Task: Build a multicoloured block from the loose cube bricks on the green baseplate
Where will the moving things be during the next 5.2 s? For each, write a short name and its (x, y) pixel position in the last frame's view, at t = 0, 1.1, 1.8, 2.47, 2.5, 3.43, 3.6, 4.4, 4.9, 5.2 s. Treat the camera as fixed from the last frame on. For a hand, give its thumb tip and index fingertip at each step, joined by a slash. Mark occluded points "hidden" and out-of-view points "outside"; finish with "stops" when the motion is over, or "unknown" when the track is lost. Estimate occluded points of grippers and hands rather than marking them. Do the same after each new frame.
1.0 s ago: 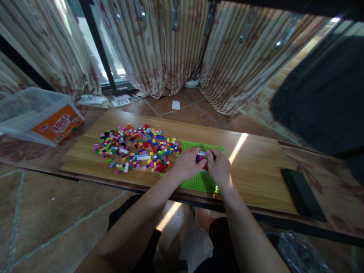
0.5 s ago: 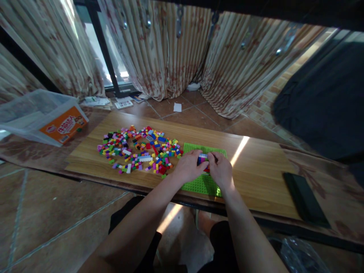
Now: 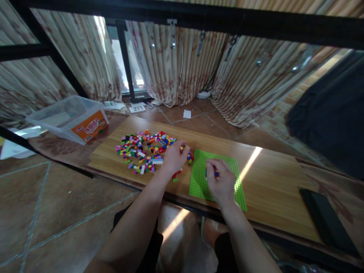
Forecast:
long white brick: (158, 162) (161, 163) (184, 156) (202, 156) (201, 156) (227, 167) (226, 168) (218, 166) stops
long pale grey brick: (158, 157) (159, 160) (179, 163) (203, 167) (204, 167) (205, 174) (205, 174) (206, 174) (206, 173) hidden
left hand: (188, 148)/(188, 144) (159, 164)/(162, 164) (183, 158)/(183, 156) (209, 161)/(203, 164) (209, 161)/(203, 164) (213, 164)/(209, 171) (215, 165)/(211, 170) (214, 163)/(212, 169) (212, 160)/(213, 165) (213, 161)/(214, 165)
right hand: (209, 165)/(205, 163) (177, 168)/(176, 164) (184, 165)/(182, 160) (206, 165)/(201, 163) (207, 165)/(202, 162) (236, 170)/(232, 171) (235, 172)/(231, 171) (227, 167)/(222, 166) stops

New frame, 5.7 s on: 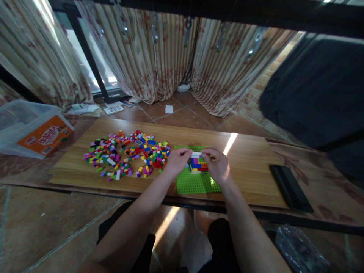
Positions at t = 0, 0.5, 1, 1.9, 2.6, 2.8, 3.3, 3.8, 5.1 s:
long pale grey brick: hidden hidden hidden hidden hidden hidden (186, 158) (200, 156) (196, 156)
left hand: (192, 151)/(194, 155) (193, 152)/(195, 156) (193, 152)/(194, 156) (193, 152)/(194, 154) (192, 150)/(192, 158) (189, 147)/(190, 157) (187, 147)/(190, 151) (184, 146)/(186, 152) (191, 154)/(193, 155)
right hand: (204, 154)/(200, 153) (203, 154)/(199, 153) (202, 152)/(199, 152) (201, 152)/(200, 151) (202, 152)/(200, 153) (200, 152)/(198, 154) (187, 160)/(184, 155) (205, 155)/(203, 155) (202, 154)/(201, 153)

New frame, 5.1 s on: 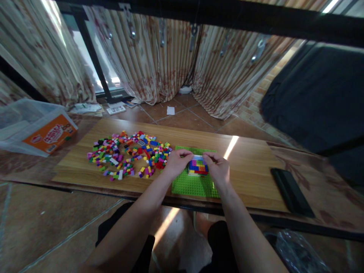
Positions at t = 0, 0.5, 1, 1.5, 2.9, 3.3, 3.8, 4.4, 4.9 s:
long white brick: (114, 162) (114, 162) (114, 162) (114, 162) (164, 158) (185, 166) (197, 161) (197, 158) (198, 157)
left hand: (193, 156)/(194, 156) (194, 156)/(194, 156) (194, 157)/(194, 157) (178, 150)/(182, 151) (166, 152)/(165, 153) (187, 159)/(184, 164) (197, 158)/(196, 162) (190, 157)/(191, 155) (190, 159)/(192, 157)
right hand: (204, 155)/(203, 155) (202, 156)/(201, 156) (202, 157)/(201, 156) (209, 152)/(209, 153) (197, 158)/(196, 156) (186, 168)/(184, 165) (199, 164)/(195, 161) (207, 160)/(204, 161) (206, 159)/(205, 159)

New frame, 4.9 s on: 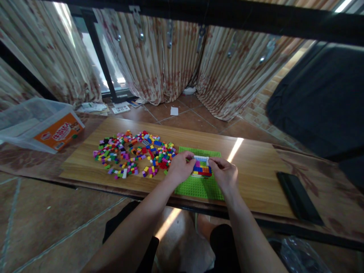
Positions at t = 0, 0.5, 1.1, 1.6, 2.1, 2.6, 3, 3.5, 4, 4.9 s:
short white brick: (125, 174) (125, 174) (125, 174) hidden hidden hidden hidden (197, 163) (211, 161) (208, 162)
left hand: (194, 160)/(196, 158) (195, 161)/(196, 158) (195, 163)/(196, 160) (157, 153)/(160, 154) (124, 177)/(123, 173) (125, 169)/(129, 169) (146, 153)/(148, 153) (199, 163)/(199, 156) (190, 158)/(192, 155) (193, 160)/(194, 158)
right hand: (210, 160)/(209, 160) (210, 161)/(208, 158) (209, 161)/(206, 159) (216, 159)/(214, 159) (213, 158)/(212, 159) (212, 159)/(210, 160) (208, 159)/(205, 159) (194, 171)/(194, 159) (210, 166)/(212, 159) (212, 159)/(209, 158)

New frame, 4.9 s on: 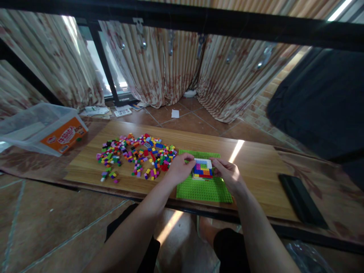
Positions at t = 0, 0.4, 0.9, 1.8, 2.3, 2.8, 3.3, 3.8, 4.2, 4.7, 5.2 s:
small pale grey brick: hidden hidden hidden hidden hidden (180, 148) (205, 164) (201, 163) (199, 163) (203, 165) (203, 164)
left hand: (194, 162)/(196, 160) (194, 163)/(196, 161) (194, 164)/(195, 163) (148, 148)/(145, 141) (147, 147)/(145, 144) (179, 149)/(179, 147) (205, 164)/(206, 163) (194, 160)/(194, 160) (194, 163)/(195, 163) (193, 164)/(195, 167) (198, 168)/(199, 170)
right hand: (213, 161)/(210, 161) (210, 161)/(209, 160) (209, 160)/(208, 161) (211, 161)/(208, 165) (211, 160)/(209, 166) (218, 157)/(217, 154) (206, 169)/(205, 162) (218, 162)/(219, 156) (200, 166)/(197, 163) (211, 163)/(207, 160) (210, 161)/(208, 160)

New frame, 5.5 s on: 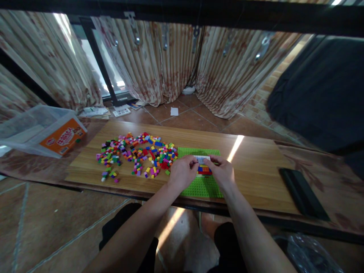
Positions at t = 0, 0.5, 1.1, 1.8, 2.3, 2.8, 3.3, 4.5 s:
long blue brick: (159, 144) (159, 144) (159, 144) hidden hidden hidden (189, 165) (193, 161)
left hand: (198, 165)/(198, 167) (198, 161)/(197, 164) (181, 149)/(182, 153) (158, 143)/(157, 140) (159, 149)/(161, 145) (157, 149)/(155, 146) (191, 167)/(191, 163) (196, 160)/(194, 162)

